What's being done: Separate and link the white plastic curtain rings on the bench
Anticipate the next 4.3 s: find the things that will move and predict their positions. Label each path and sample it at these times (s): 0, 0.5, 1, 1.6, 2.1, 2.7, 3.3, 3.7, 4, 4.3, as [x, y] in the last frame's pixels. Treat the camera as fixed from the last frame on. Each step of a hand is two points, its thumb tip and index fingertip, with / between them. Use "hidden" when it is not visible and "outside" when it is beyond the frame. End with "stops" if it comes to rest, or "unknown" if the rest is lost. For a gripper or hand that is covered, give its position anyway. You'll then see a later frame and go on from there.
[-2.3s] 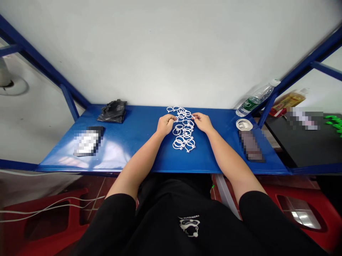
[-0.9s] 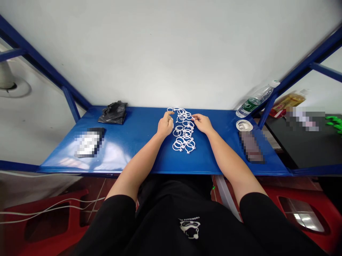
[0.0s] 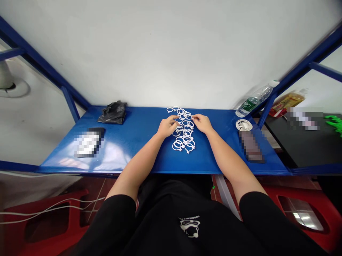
left hand: [175, 122]/[179, 118] [179, 122]/[180, 121] [171, 121]/[175, 118] [172, 120]/[174, 119] [173, 117]/[173, 115] [167, 118]/[174, 116] [170, 121]/[175, 124] [170, 121]/[175, 121] stops
right hand: [193, 119]/[191, 118] [189, 119]/[188, 116] [188, 119]/[186, 119] [190, 120]/[189, 117] [200, 111]/[198, 109] [200, 115]/[197, 114] [200, 116]/[195, 115] [200, 116]/[194, 117] [200, 116]/[194, 118] [200, 116]/[195, 112]

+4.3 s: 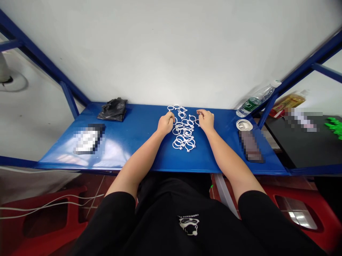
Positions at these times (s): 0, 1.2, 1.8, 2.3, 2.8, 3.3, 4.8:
white plastic curtain ring: [192, 118] [193, 118] [194, 119] [198, 115] [202, 115] hidden [204, 111]
left hand: [170, 120]/[174, 120] [173, 118]/[176, 115] [172, 119]/[176, 117] [171, 120]/[176, 118] [172, 117]/[174, 116] stops
right hand: [201, 115]/[196, 111] [193, 117]/[193, 114] [195, 117]/[194, 115] [198, 113]/[198, 111] [203, 113]/[200, 109] unknown

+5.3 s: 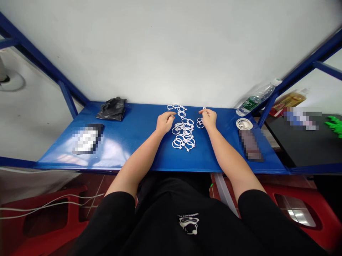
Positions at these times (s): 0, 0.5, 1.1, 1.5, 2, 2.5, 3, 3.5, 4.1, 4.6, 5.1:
white plastic curtain ring: [173, 116] [174, 114] [183, 124] hidden hidden hidden hidden hidden hidden hidden hidden
white plastic curtain ring: [204, 110] [202, 109] [201, 110] [200, 112] [197, 113] [191, 114] [192, 116] [187, 116] [191, 117] [214, 110] [212, 110]
white plastic curtain ring: [182, 114] [182, 114] [182, 114] [182, 114] [180, 115] [173, 116] [175, 115] [184, 117] [182, 113] [174, 115] [174, 115]
left hand: [171, 117]/[176, 115] [169, 118]/[175, 120] [182, 127]/[185, 125] [184, 122]/[185, 117] [184, 120]/[184, 118] [174, 119]/[176, 118] [175, 115]/[176, 114] [185, 123]/[187, 123] [182, 120]/[184, 119] [176, 114]/[177, 112] [173, 116]/[177, 113]
right hand: [204, 113]/[198, 112] [203, 114]/[197, 115] [201, 114]/[196, 116] [200, 115]/[196, 117] [199, 117]/[195, 117] [193, 120]/[186, 115] [193, 116]/[188, 113] [189, 118]/[184, 111] [193, 113]/[195, 112] [217, 107]/[219, 105] [215, 108]/[216, 106]

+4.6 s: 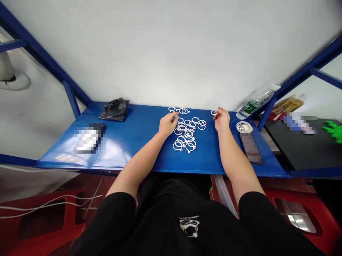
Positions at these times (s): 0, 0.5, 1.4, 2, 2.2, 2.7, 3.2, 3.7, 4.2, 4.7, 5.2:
white plastic curtain ring: [215, 112] [213, 112] [212, 113] [212, 112] [212, 112] [211, 112] [206, 112] [195, 120] hidden hidden hidden
white plastic curtain ring: [172, 109] [172, 109] [172, 109] [172, 109] [172, 109] [172, 109] [172, 109] [173, 111] [174, 114] [164, 118] hidden
white plastic curtain ring: [178, 109] [178, 109] [178, 109] [178, 109] [178, 109] [178, 109] [178, 109] [180, 108] [177, 114] [167, 118] [175, 116]
white plastic curtain ring: [183, 111] [183, 111] [183, 111] [183, 111] [183, 111] [183, 111] [183, 111] [183, 111] [181, 114] [170, 119] [180, 120]
left hand: [178, 116]/[178, 114] [175, 117]/[179, 114] [173, 118]/[179, 117] [173, 119]/[178, 117] [176, 120]/[179, 118] [181, 121]/[181, 116] [173, 113]/[173, 113] [180, 109]/[179, 107] [177, 114]/[174, 114] [163, 119]/[163, 120] [175, 119]/[176, 120]
right hand: [218, 109]/[219, 108] [216, 110]/[217, 108] [217, 110]/[217, 110] [215, 111]/[216, 111] [214, 112]/[215, 111] [213, 112]/[214, 113] [203, 113]/[202, 112] [195, 118]/[192, 118] [194, 118]/[191, 119] [192, 118]/[189, 119] [180, 128]/[176, 121]

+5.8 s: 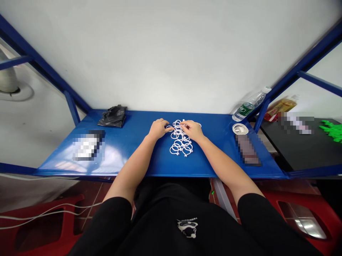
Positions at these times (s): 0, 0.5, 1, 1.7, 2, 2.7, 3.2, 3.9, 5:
white plastic curtain ring: [168, 128] [162, 126] stops
white plastic curtain ring: [178, 124] [181, 121] [181, 124] [191, 116] [203, 112] [200, 114] [188, 125] stops
white plastic curtain ring: hidden hidden [177, 127] [165, 120] [165, 122] [162, 119] [167, 119] [178, 127] hidden
left hand: [173, 128]/[169, 125] [164, 122]/[163, 119] [179, 128]/[180, 124] [163, 120]/[165, 114] [162, 120]/[165, 117] [164, 118]/[164, 115] [167, 121]/[170, 119] [175, 130]/[179, 131] [164, 123]/[161, 121]
right hand: [182, 125]/[179, 124] [184, 123]/[181, 121] [182, 125]/[178, 122] [190, 121]/[185, 119] [202, 117]/[196, 114] [201, 119]/[195, 118] [191, 124]/[185, 122] [194, 122]/[189, 121] [194, 122]/[189, 122]

